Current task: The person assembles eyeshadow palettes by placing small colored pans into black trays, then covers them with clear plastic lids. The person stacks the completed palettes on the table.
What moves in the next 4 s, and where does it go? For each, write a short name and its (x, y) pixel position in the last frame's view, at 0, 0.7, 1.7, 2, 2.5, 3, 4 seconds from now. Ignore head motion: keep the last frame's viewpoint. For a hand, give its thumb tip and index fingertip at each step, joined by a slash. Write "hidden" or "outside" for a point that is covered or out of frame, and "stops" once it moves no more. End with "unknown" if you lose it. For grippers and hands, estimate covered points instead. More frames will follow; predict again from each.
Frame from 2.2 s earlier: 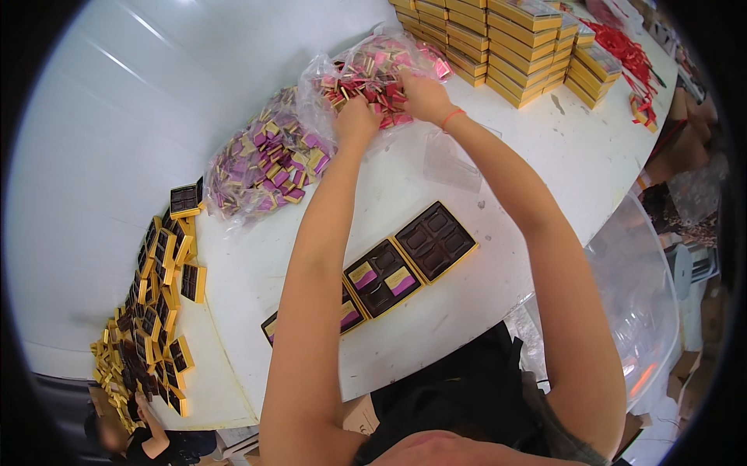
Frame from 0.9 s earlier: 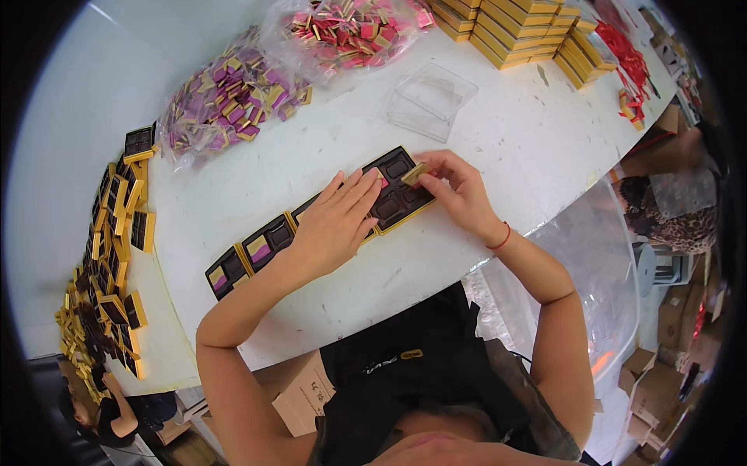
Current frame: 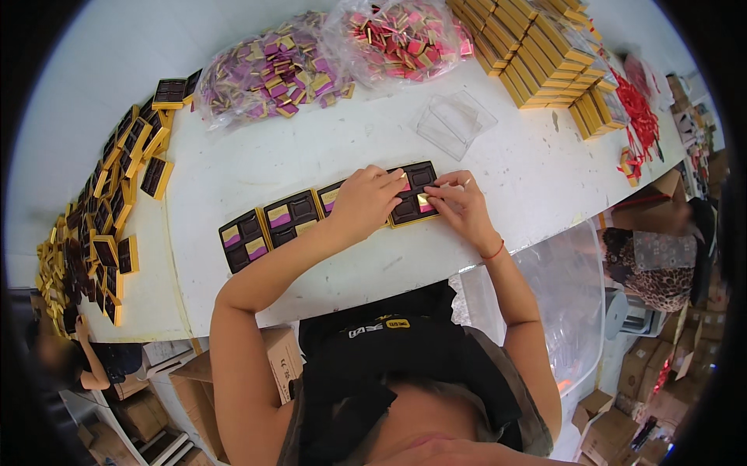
purple and gold pan: hidden hidden (287, 108) (343, 144) (399, 205) (407, 209) (408, 208)
purple and gold pan: hidden hidden (329, 90) (410, 114) (418, 169) (421, 180) (428, 179)
left hand: (396, 204)/(403, 182) (340, 103)/(337, 102) (290, 111)/(287, 106) (325, 138)/(332, 124) (392, 205)/(414, 192) (391, 246)/(405, 212) (394, 57)/(397, 50)
right hand: (435, 201)/(430, 189) (404, 105)/(397, 92) (331, 101)/(333, 84) (406, 121)/(396, 105) (424, 170)/(415, 161) (430, 179)/(422, 171) (402, 64)/(408, 60)

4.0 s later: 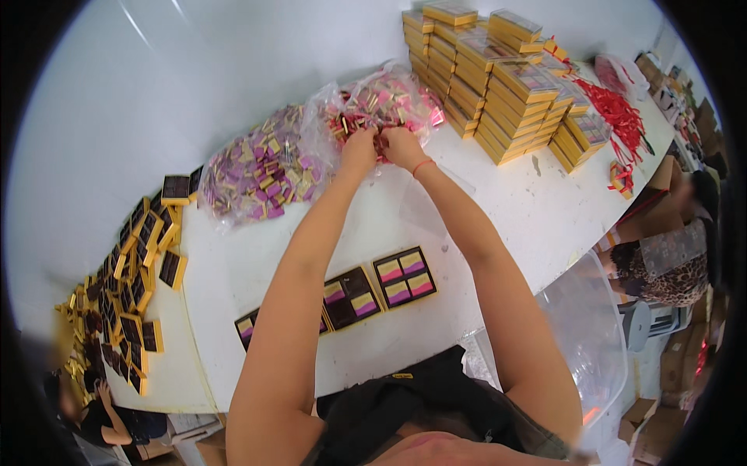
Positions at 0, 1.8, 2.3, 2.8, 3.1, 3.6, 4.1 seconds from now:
pink and gold pan: hidden hidden hidden hidden hidden (309, 265) (293, 330)
pink and gold pan: hidden hidden hidden hidden hidden (348, 211) (302, 298)
left hand: (369, 143)/(371, 134) (337, 318)/(343, 311) (357, 349)/(358, 320) (373, 169)/(374, 161) (379, 164)/(372, 158) (316, 278)/(308, 255) (298, 341)/(288, 321)
right hand: (378, 147)/(383, 142) (365, 286)/(354, 278) (373, 330)/(358, 282) (383, 145)/(390, 140) (379, 146)/(391, 132) (346, 216)/(336, 203) (311, 297)/(300, 294)

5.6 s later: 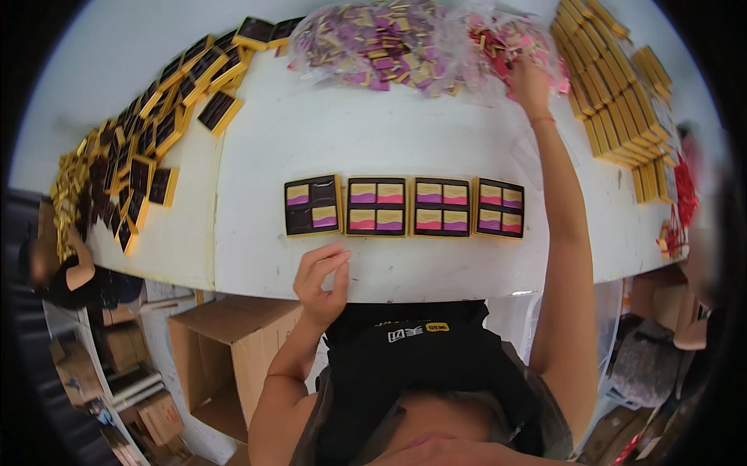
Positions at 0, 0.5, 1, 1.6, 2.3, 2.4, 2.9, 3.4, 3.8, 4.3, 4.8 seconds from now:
pink and gold pan: hidden (336, 206) (290, 217) (283, 227) (297, 225) stops
pink and gold pan: hidden (356, 187) (332, 192) (323, 193) (322, 199) stops
clear plastic lid: hidden hidden hidden hidden hidden (551, 141) (518, 179) (500, 262) (494, 214) (498, 204) (492, 205)
left hand: (344, 260)/(347, 252) (362, 223)/(340, 196) (304, 212)/(293, 202) (296, 241)/(295, 212) (319, 257)/(306, 224) (315, 254)/(305, 223) (352, 254)/(354, 234) (458, 280)/(450, 272) (456, 272)/(460, 245) (428, 271)/(431, 264) (454, 277)/(458, 245)
right hand: (514, 64)/(515, 62) (352, 197)/(341, 193) (340, 202)/(328, 183) (328, 192)/(318, 184) (417, 147)/(413, 127) (490, 131)/(500, 109) (516, 204)/(522, 157) (505, 294)/(491, 245) (489, 259)/(484, 198) (498, 244)/(478, 205) (489, 244)/(475, 194)

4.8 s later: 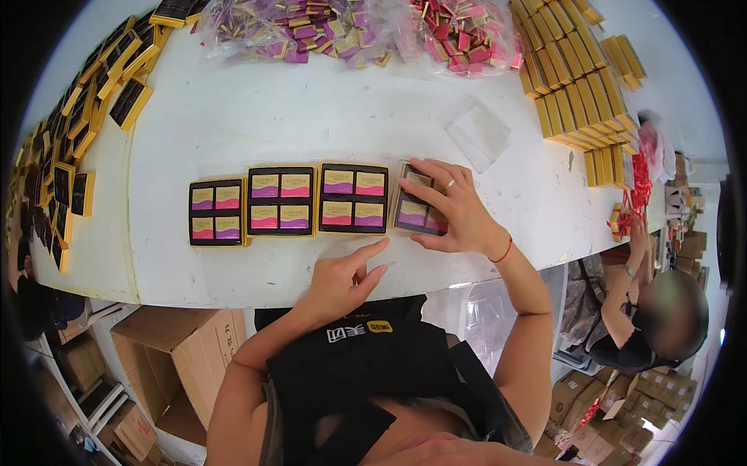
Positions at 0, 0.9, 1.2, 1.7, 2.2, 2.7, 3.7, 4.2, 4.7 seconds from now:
black tray in gold box: (423, 199) (428, 194) (437, 196) (437, 196) (437, 196) (437, 196) (437, 196) (437, 196) hidden
black tray in gold box: (354, 198) (354, 198) (354, 198) (352, 199) (362, 200) (371, 200) (375, 253) (440, 213) (440, 213)
black tray in gold box: (280, 200) (280, 200) (280, 200) (280, 200) (280, 200) (280, 200) (280, 200) (282, 185) (310, 190)
pink and gold pan: (337, 213) (337, 213) (337, 213) (337, 216) (346, 215) (354, 213) (367, 274) (426, 222) (426, 222)
pink and gold pan: (295, 185) (295, 185) (295, 185) (295, 185) (295, 185) (295, 185) (295, 185) (290, 167) (320, 175)
clear plastic lid: (477, 134) (477, 134) (473, 133) (353, 199) (363, 199) (371, 200) (379, 255) (441, 214) (441, 214)
clear plastic lid: hidden hidden hidden (476, 140) (476, 140) (476, 140) (476, 140) (476, 140) (325, 169)
left hand: (382, 274)/(385, 239) (396, 273)/(403, 227) (374, 267)/(378, 235) (325, 261)/(323, 242) (335, 263)/(325, 231) (344, 258)/(337, 221) (328, 235)/(378, 229) (295, 225)/(283, 192) (324, 249)/(306, 209)
right hand: (420, 238)/(404, 183) (425, 248)/(432, 187) (473, 147)/(492, 108) (364, 240)/(333, 180) (378, 239)/(347, 181) (379, 241)/(359, 179) (383, 300)/(360, 236) (473, 194)/(506, 124) (354, 207)/(311, 158)

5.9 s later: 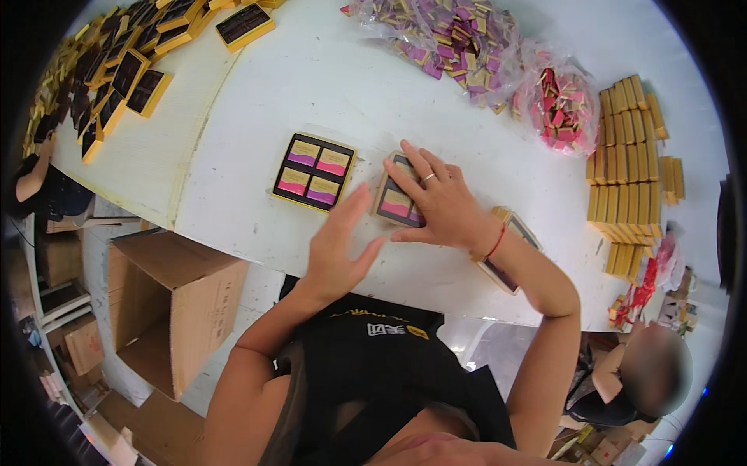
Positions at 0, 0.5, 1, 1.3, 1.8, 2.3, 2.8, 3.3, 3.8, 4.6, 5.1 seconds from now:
black tray in gold box: (405, 192) (529, 259) (524, 257) (524, 257) (524, 257) (524, 257) (524, 257) (524, 257) hidden hidden hidden
black tray in gold box: (314, 171) (365, 182) (424, 231) (435, 235) (409, 244) (396, 236) (381, 238) (403, 250) (521, 249) (646, 289) (673, 230)
pink and gold pan: (394, 205) (524, 265) (514, 259) (514, 259) (514, 259) (514, 259) (514, 259) (514, 259) hidden hidden hidden
pink and gold pan: (293, 181) (347, 163) (406, 201) (411, 203) (367, 247) (368, 247) (348, 240) (369, 255) (490, 245) (641, 285) hidden
pink and gold pan: (333, 162) (385, 192) (433, 222) (445, 226) (428, 238) (413, 226) (459, 233) (502, 241) (538, 247) (653, 291) hidden
clear plastic lid: (405, 192) (529, 260) (526, 258) (526, 258) (526, 258) (526, 258) (526, 258) (526, 258) hidden hidden hidden
clear plastic lid: hidden hidden hidden (483, 348) (387, 276) (391, 238) (374, 236) (395, 246) (517, 245) (648, 290) (676, 231)
left hand: (375, 232)/(357, 182) (349, 221)/(348, 182) (382, 254)/(399, 221) (387, 259)/(405, 227) (349, 260)/(358, 230) (354, 253)/(348, 206) (336, 241)/(336, 201) (358, 255)/(354, 206) (497, 222)/(499, 202) (660, 277)/(650, 267) (560, 286)/(572, 279)
right hand: (405, 225)/(387, 165) (514, 286)/(538, 227) (467, 334)/(487, 334) (487, 344)/(494, 342) (428, 280)/(424, 254) (419, 228)/(425, 208) (384, 222)/(393, 203) (373, 293)/(425, 237) (530, 280)/(555, 260) (647, 312)/(644, 290) (682, 253)/(672, 238)

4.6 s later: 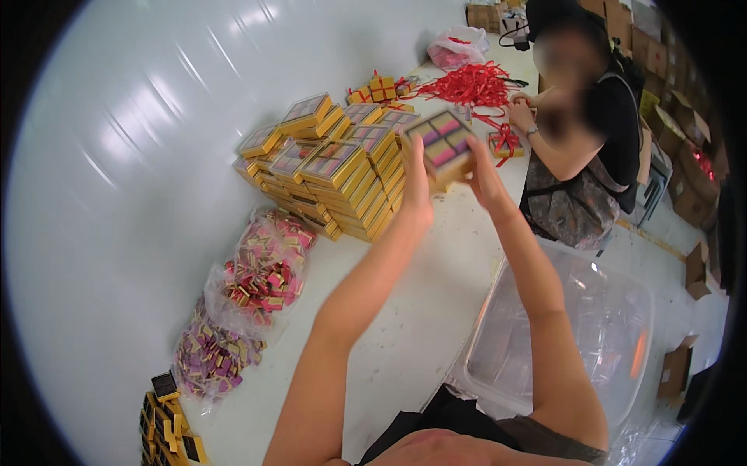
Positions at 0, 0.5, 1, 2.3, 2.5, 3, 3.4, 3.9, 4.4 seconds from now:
black tray in gold box: (442, 144) (391, 84) (374, 91) (333, 88) (337, 91) hidden hidden hidden hidden
clear plastic lid: (442, 141) (391, 79) (373, 86) (332, 85) (336, 88) hidden hidden hidden hidden
black tray in gold box: (194, 450) (194, 450) (194, 450) (194, 450) (194, 450) (194, 450) (192, 447) (255, 460) (308, 424)
black tray in gold box: outside outside outside outside outside outside outside outside (289, 436)
left hand: (411, 137)/(419, 138) (381, 354)/(388, 325) (293, 454)/(296, 452) (327, 426)/(328, 425) (335, 437)/(332, 431) outside (217, 446)/(203, 447) outside (328, 444)/(312, 436)
right hand: (469, 137)/(451, 138) (408, 66)/(403, 79) (392, 70)/(394, 85) (337, 88)/(361, 68) (325, 130)/(352, 84) (360, 114)/(354, 93) (347, 371)/(323, 360) (292, 454)/(259, 441) (352, 422)/(316, 412)

